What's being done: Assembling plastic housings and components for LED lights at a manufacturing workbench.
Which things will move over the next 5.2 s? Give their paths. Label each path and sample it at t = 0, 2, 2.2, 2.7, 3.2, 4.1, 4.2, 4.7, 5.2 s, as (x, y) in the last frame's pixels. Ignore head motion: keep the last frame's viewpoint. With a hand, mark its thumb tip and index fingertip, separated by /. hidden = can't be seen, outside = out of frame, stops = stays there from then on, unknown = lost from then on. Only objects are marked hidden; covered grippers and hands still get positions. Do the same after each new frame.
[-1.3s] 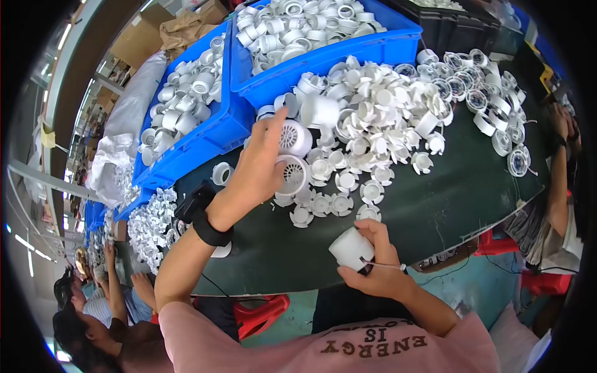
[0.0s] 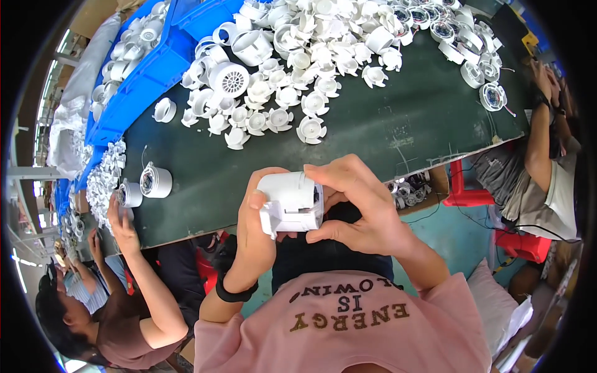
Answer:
white wired motor module: (311, 200) (154, 182) stops
white grille housing: (282, 202) (165, 183) stops
white wired motor module: hidden (395, 80) (389, 86) (380, 87) (291, 219) (277, 215) (273, 218) (290, 190) (288, 194)
white fan impeller: (374, 76) (374, 76) (374, 76) (372, 92) (271, 232) (294, 215) (297, 214) (308, 205) (299, 193)
white plastic ring shroud: hidden hidden hidden hidden hidden (381, 0) (368, 29) (318, 181) (318, 192)
left hand: (248, 181)/(282, 174) (240, 206)/(233, 192) (254, 198)/(250, 184) (267, 199)/(263, 190) (249, 184)/(304, 196) (262, 196)/(284, 193) (264, 200)/(281, 190) (300, 174)/(301, 170) (272, 167)/(297, 178)
right hand: (310, 237)/(307, 172) (400, 86)/(394, 62) (393, 91)/(385, 65) (385, 96)/(376, 69) (301, 224)/(294, 167) (373, 31)/(373, 7) (361, 41)/(359, 22) (326, 173)/(320, 165) (323, 217)/(316, 168)

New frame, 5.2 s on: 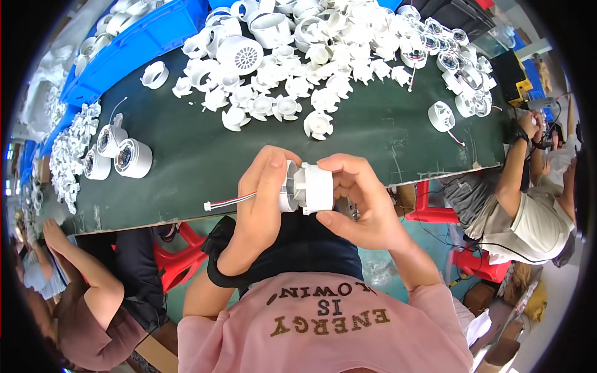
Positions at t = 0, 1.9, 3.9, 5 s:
white wired motor module: (286, 186) (331, 151) hidden hidden
white plastic ring shroud: (319, 188) (341, 173) hidden hidden
white grille housing: (241, 55) (286, 134) hidden hidden
white wired motor module: (441, 116) (441, 116) (438, 130) (444, 128)
left hand: (277, 156)/(296, 171) (263, 92)/(277, 92) (363, 185)/(378, 147) (400, 84)/(401, 86)
right hand: (319, 215)/(322, 164) (351, 191)/(360, 123) (422, 122)/(438, 124) (436, 118)/(444, 108)

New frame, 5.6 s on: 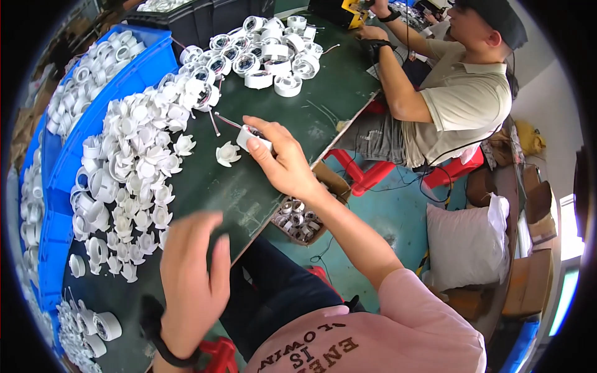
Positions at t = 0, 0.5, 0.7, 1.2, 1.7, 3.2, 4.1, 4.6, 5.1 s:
white wired motor module: (253, 139) (202, 150) (195, 151) (214, 140) (158, 218) (118, 345) (140, 342) (146, 342) (150, 338)
white fan impeller: (228, 154) (228, 154) (228, 154) (216, 181) (203, 217) (156, 309) hidden hidden hidden
white plastic ring shroud: hidden hidden hidden hidden hidden (170, 300) (189, 314) (192, 318) (195, 312)
left hand: (218, 238)/(216, 217) (194, 286)/(192, 283) (192, 286)/(191, 282) (193, 286)/(194, 282) (200, 303)/(192, 279) (125, 316)/(150, 299) (165, 315)/(177, 294) (166, 320)/(176, 296) (169, 314)/(177, 295)
right hand: (250, 142)/(250, 120) (240, 140)/(235, 117) (234, 144)/(229, 118) (229, 161)/(223, 127) (207, 207)/(194, 181) (190, 309)/(144, 285) (197, 333)/(161, 291) (202, 337)/(170, 305) (204, 328)/(172, 299)

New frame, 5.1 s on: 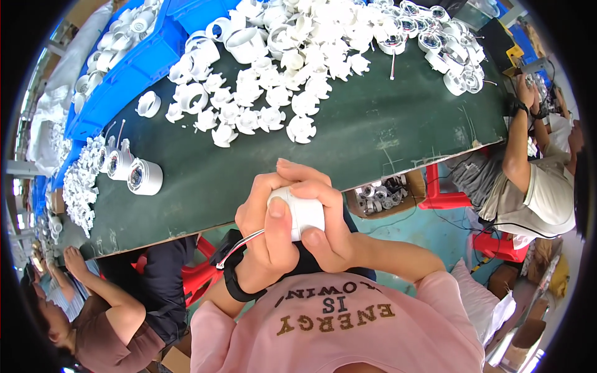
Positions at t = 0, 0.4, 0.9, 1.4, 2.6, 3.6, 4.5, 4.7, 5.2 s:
white wired motor module: (282, 214) (248, 148) (356, 140) (351, 131) (342, 204) (172, 183) (136, 166) stops
white plastic ring shroud: (310, 214) (265, 139) (350, 124) (331, 122) hidden hidden hidden hidden hidden
white grille housing: (202, 48) (202, 48) (206, 56) (236, 45) (308, 205) (178, 188) (149, 168) stops
left hand: (280, 200)/(289, 186) (241, 134)/(249, 124) (230, 70)/(223, 44) (239, 57)/(238, 42) (292, 159)/(319, 180) (171, 178)/(173, 170) (281, 69)/(269, 33) (294, 60)/(291, 33) (251, 67)/(251, 42)
right hand: (305, 234)/(296, 187) (278, 186)/(283, 124) (349, 151)/(358, 109) (336, 151)/(351, 107) (332, 244)/(337, 169) (433, 87)/(452, 63) (320, 29)/outside (313, 32)/(313, 5) (347, 85)/(340, 63)

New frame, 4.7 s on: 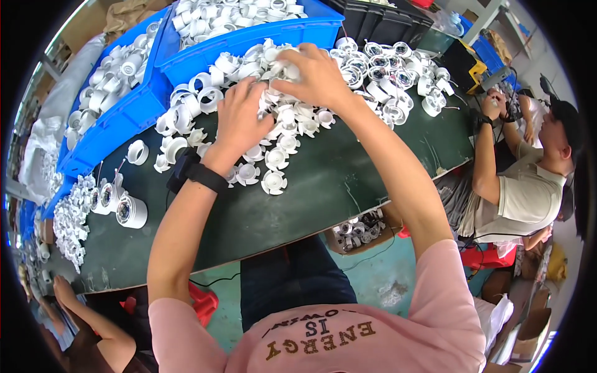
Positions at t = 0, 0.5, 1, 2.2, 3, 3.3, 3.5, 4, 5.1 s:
white wired motor module: hidden hidden hidden (396, 107) (343, 147) (342, 149) (342, 150) (309, 168) (215, 238)
white fan impeller: hidden hidden hidden (333, 156) (333, 158) (333, 158) (333, 158) (297, 193) (237, 238)
left hand: (263, 112)/(259, 86) (225, 121)/(224, 96) (274, 182)/(274, 151) (316, 184)/(331, 157) (270, 242)/(269, 225) (268, 243)/(268, 227) (271, 245)/(269, 226) (252, 215)/(278, 202) (213, 227)/(225, 220)
right hand: (278, 84)/(278, 57) (311, 134)/(302, 113) (353, 138)/(356, 113) (406, 100)/(393, 92) (346, 157)/(344, 127) (344, 158)/(343, 129) (342, 161)/(340, 131) (319, 180)/(299, 153) (257, 239)/(257, 216)

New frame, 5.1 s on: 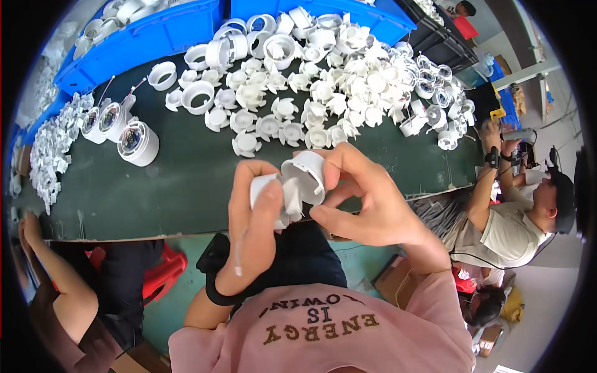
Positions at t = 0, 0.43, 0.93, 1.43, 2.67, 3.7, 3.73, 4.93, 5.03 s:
white wired motor module: (266, 196) (305, 207) (323, 213) (327, 218) (352, 175) (345, 194) (346, 201) (338, 218) (323, 216)
white fan impeller: (291, 200) (316, 208) hidden hidden hidden hidden hidden hidden hidden
white plastic ring shroud: (306, 177) (336, 209) (345, 216) (350, 222) (357, 158) (325, 192) (325, 192) hidden hidden
white grille housing: hidden hidden hidden hidden hidden (307, 202) (320, 200) (317, 207) (303, 201)
left hand: (275, 183)/(279, 177) (299, 181)/(313, 187) (325, 190)/(330, 189) (325, 201)/(332, 195) (301, 177)/(296, 102) (301, 199)/(343, 144) (306, 201)/(349, 161) (330, 231)/(302, 176) (326, 227)/(296, 172)
right hand: (321, 206)/(333, 182) (336, 230)/(333, 184) (338, 237)/(342, 189) (337, 247)/(358, 198) (338, 180)/(355, 143) (343, 229)/(354, 168) (336, 232)/(348, 172) (319, 246)/(346, 190) (318, 241)/(340, 188)

